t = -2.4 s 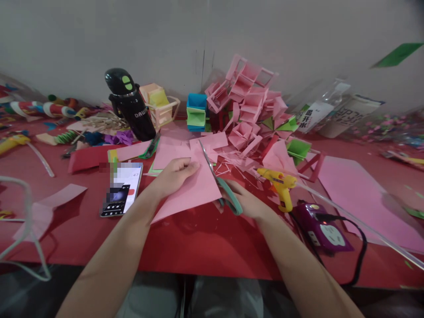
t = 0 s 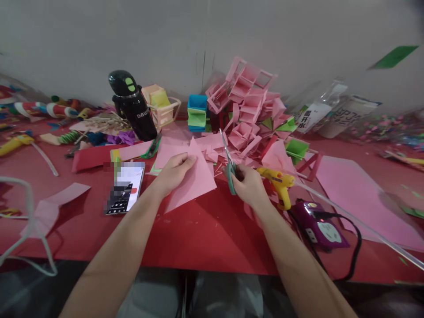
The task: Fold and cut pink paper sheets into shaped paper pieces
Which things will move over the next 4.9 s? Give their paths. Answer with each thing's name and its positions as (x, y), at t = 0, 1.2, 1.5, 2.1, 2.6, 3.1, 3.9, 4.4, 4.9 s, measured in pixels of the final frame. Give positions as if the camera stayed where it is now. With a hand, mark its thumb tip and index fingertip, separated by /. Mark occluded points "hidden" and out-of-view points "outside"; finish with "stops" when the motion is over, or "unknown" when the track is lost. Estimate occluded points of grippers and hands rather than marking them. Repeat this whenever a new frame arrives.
pink paper sheet: (192, 178) (204, 173) (214, 159) (209, 167) (213, 187) (211, 174) (212, 184) (210, 187) (209, 187)
green-handled scissors: (229, 165) (230, 189) stops
left hand: (197, 156)/(188, 167) (209, 166)/(202, 161) (212, 179)/(204, 148) (201, 170)/(200, 167) (206, 180)/(205, 177) (211, 184)/(208, 161) (214, 173)/(211, 166) (212, 171)/(206, 161) (213, 171)/(205, 161)
right hand: (225, 171)/(233, 179) (214, 175)/(226, 189) (214, 161)/(235, 173) (219, 171)/(218, 168) (225, 170)/(220, 175) (220, 160)/(223, 159) (214, 165)/(216, 169) (212, 167)/(221, 175) (215, 165)/(215, 171)

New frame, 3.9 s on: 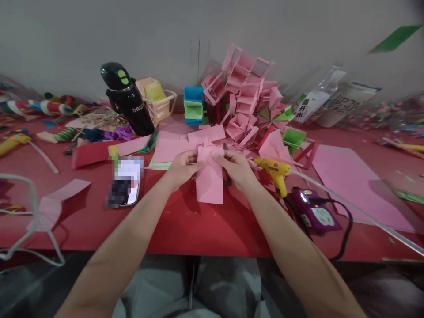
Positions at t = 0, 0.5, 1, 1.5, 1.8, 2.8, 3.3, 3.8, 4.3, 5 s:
pink paper sheet: (210, 175) (208, 178) (207, 177) (207, 177) (207, 177) (209, 177) (210, 173) (213, 167) (215, 159) (220, 156)
left hand: (211, 165)/(209, 157) (210, 162)/(204, 153) (210, 162)/(203, 153) (210, 162)/(204, 153) (210, 163)/(204, 154) (201, 152)/(196, 159) (206, 157)/(199, 161) (207, 161)/(202, 163) (207, 158)/(202, 166) (204, 172)/(199, 173)
right hand: (212, 156)/(214, 160) (210, 158)/(218, 166) (212, 156)/(212, 163) (214, 154)/(216, 164) (214, 155)/(215, 162) (215, 152)/(220, 164) (220, 149)/(224, 161) (227, 145)/(224, 149) (233, 142)/(229, 145) (238, 140)/(235, 141)

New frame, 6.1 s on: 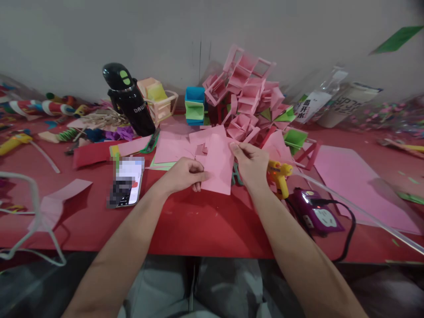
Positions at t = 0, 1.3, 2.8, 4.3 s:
pink paper sheet: (219, 164) (205, 168) (209, 179) (198, 194)
left hand: (214, 177)/(203, 181) (203, 159)/(197, 150) (209, 170)/(210, 164) (203, 190)/(209, 178)
right hand: (231, 145)/(230, 151) (220, 162)/(207, 154) (210, 162)/(210, 164) (204, 184)/(217, 188)

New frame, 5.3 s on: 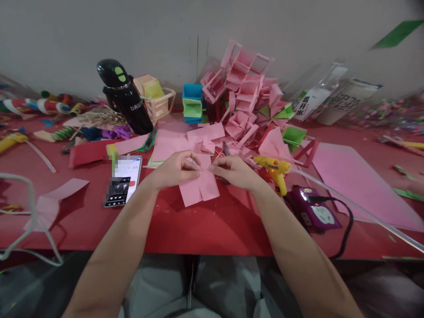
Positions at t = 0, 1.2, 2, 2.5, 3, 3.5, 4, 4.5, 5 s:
pink paper sheet: (199, 183) (209, 174) (204, 179) (204, 173) (200, 177) (203, 172) stops
left hand: (203, 177)/(199, 167) (206, 167)/(203, 154) (201, 162)/(200, 164) (200, 153)/(198, 157) (206, 164)/(208, 161) (207, 165)/(205, 159) stops
right hand: (206, 170)/(214, 176) (215, 157)/(212, 156) (209, 163)/(201, 160) (208, 173)/(195, 156) (205, 163)/(204, 159) (208, 161)/(213, 166) (208, 161)/(214, 166) (210, 157)/(211, 162) (205, 162)/(210, 164)

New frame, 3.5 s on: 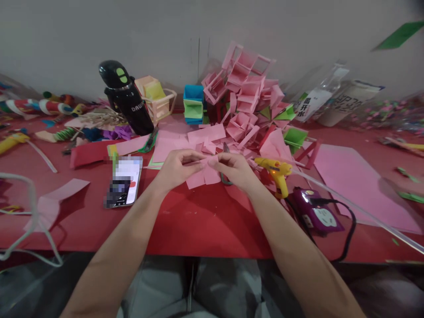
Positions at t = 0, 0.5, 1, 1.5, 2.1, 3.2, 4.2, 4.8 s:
pink paper sheet: (203, 173) (204, 172) (204, 174) (206, 171) (208, 170) (207, 165) stops
left hand: (208, 166)/(206, 160) (207, 165)/(206, 158) (207, 167)/(204, 161) (209, 165)/(205, 160) (204, 165)/(202, 163) (204, 154)/(203, 151) (201, 156)/(201, 157) (201, 154)/(200, 154)
right hand: (209, 162)/(214, 167) (209, 162)/(215, 167) (211, 158)/(212, 163) (206, 164)/(210, 165) (206, 170)/(210, 164) (207, 170)/(206, 154) (214, 154)/(218, 168) (213, 155)/(209, 157)

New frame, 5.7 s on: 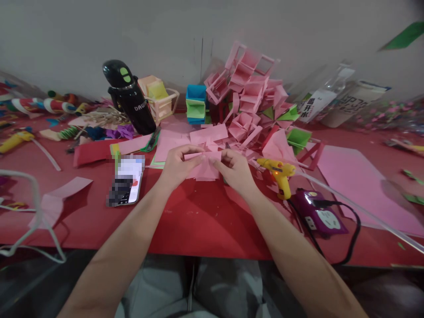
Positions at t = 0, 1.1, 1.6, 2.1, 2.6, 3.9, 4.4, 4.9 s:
pink paper sheet: (206, 166) (204, 168) (207, 175) (207, 174) (205, 179) (204, 168) (205, 164) (206, 164)
left hand: (205, 157)/(204, 153) (207, 160)/(203, 160) (211, 165)/(208, 168) (208, 161)/(207, 164) (207, 163)/(204, 168) (203, 154)/(199, 157) (197, 160)/(201, 156) (201, 156)/(203, 151)
right hand: (211, 159)/(215, 162) (213, 156)/(213, 164) (214, 160)/(214, 167) (213, 158)/(213, 165) (210, 164)/(214, 172) (211, 157)/(220, 167) (212, 162)/(212, 158) (213, 162)/(213, 170)

